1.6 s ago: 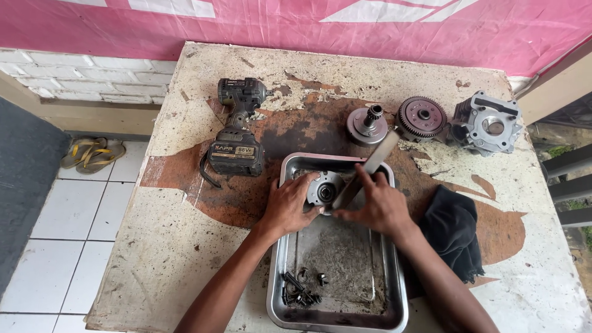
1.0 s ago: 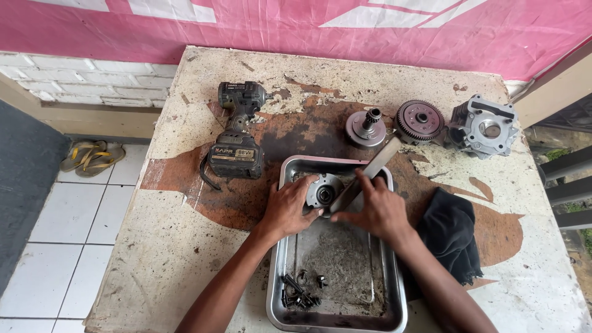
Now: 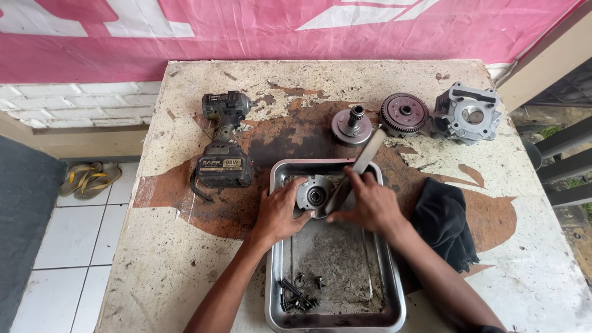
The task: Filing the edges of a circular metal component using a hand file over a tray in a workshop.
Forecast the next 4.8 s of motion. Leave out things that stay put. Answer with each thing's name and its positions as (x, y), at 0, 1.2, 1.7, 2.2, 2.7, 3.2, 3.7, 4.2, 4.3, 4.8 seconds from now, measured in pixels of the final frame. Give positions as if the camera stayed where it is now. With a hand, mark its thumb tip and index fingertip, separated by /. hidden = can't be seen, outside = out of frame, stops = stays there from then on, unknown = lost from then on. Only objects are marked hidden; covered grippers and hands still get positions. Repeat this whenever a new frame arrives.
flat metal hand file: (356, 172) (348, 170) (349, 171) (349, 174) (344, 179) (333, 190) (328, 195) (331, 194) (344, 179) (348, 177)
right hand: (328, 219)/(346, 170) (339, 228)/(339, 171) (333, 229)/(338, 167) (327, 226)/(343, 163) (314, 226)/(340, 165) (309, 243)/(325, 176) (309, 250)/(320, 184) (310, 249)/(321, 181) (320, 227)/(338, 166) (322, 221)/(346, 165)

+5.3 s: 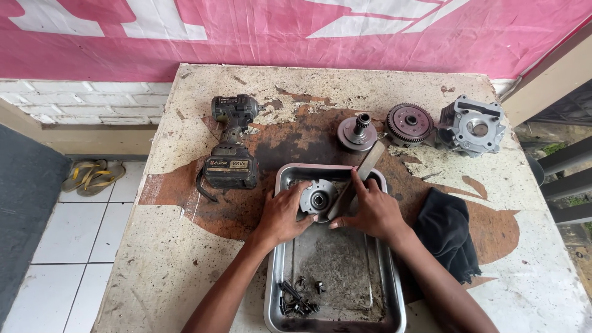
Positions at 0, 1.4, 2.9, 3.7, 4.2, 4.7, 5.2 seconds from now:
flat metal hand file: (356, 180) (352, 186) (345, 193) (354, 184) (356, 183) (354, 182) (351, 183)
right hand: (331, 228)/(354, 170) (328, 233)/(346, 179) (319, 241)/(336, 186) (327, 231)/(349, 176) (326, 226)/(352, 175) (327, 226)/(350, 175) (322, 233)/(342, 175)

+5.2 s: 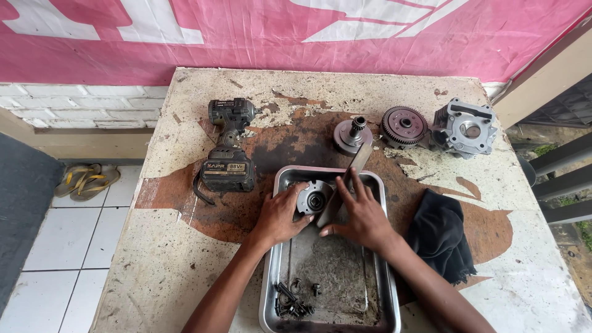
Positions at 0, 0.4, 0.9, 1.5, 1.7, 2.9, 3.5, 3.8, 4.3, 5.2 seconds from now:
flat metal hand file: (345, 184) (349, 183) (352, 180) (347, 187) (341, 189) (342, 188) (338, 192) (347, 184) (335, 199) (339, 192)
right hand: (318, 234)/(336, 176) (322, 229)/(343, 176) (323, 224)/(343, 175) (320, 237)/(332, 188) (322, 228)/(328, 188) (331, 248)/(332, 181) (317, 242)/(319, 194) (322, 233)/(327, 187) (315, 252)/(309, 201) (317, 247)/(315, 195)

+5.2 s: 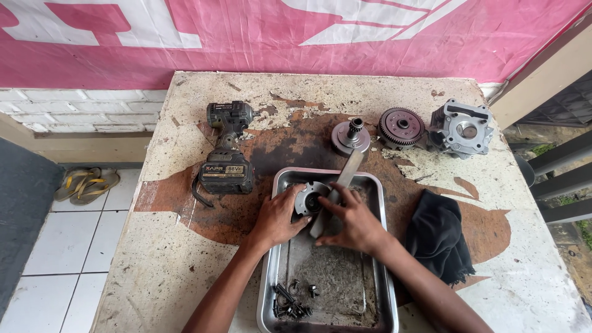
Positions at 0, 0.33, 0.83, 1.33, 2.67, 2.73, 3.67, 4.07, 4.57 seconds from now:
flat metal hand file: (337, 193) (347, 187) (345, 189) (338, 195) (350, 186) (342, 193) (343, 196) (348, 190) (348, 190)
right hand: (316, 249)/(313, 196) (321, 234)/(323, 191) (324, 233)/(324, 195) (320, 242)/(317, 204) (322, 243)/(319, 204) (319, 247)/(317, 208) (323, 239)/(323, 203) (325, 234)/(329, 199) (327, 236)/(329, 201)

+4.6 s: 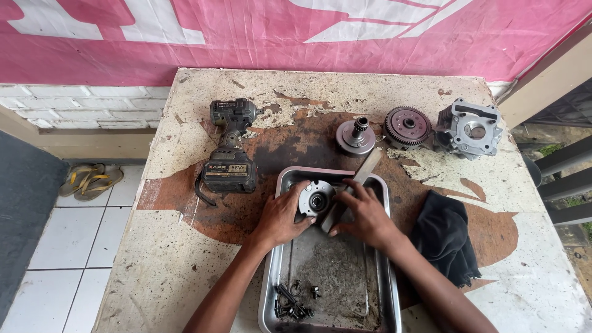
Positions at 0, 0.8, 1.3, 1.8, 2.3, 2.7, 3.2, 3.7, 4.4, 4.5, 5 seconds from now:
right hand: (330, 235)/(332, 200) (332, 223)/(338, 190) (330, 224)/(336, 190) (329, 233)/(333, 192) (327, 237)/(329, 193) (330, 232)/(331, 193) (324, 233)/(326, 197) (319, 242)/(322, 199) (321, 237)/(324, 195) (327, 226)/(334, 187) (326, 228)/(333, 189)

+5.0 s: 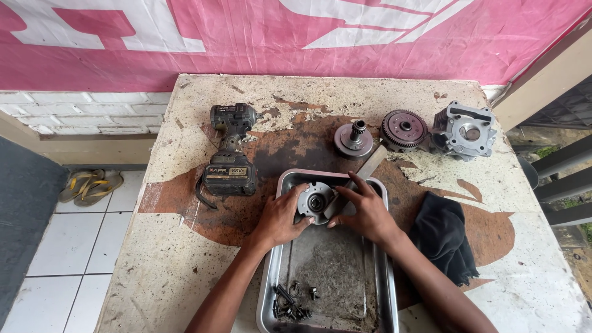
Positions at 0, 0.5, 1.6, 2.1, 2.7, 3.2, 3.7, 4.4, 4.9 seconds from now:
flat metal hand file: (355, 182) (355, 182) (343, 193) (348, 189) (338, 198) (337, 196) (345, 186) (331, 200) (343, 191)
right hand: (326, 229)/(332, 190) (326, 232)/(330, 189) (320, 243)/(326, 198) (324, 237)/(332, 193) (318, 248)/(323, 203) (319, 251)/(319, 203) (322, 241)/(326, 197) (317, 251)/(317, 207) (321, 243)/(327, 199)

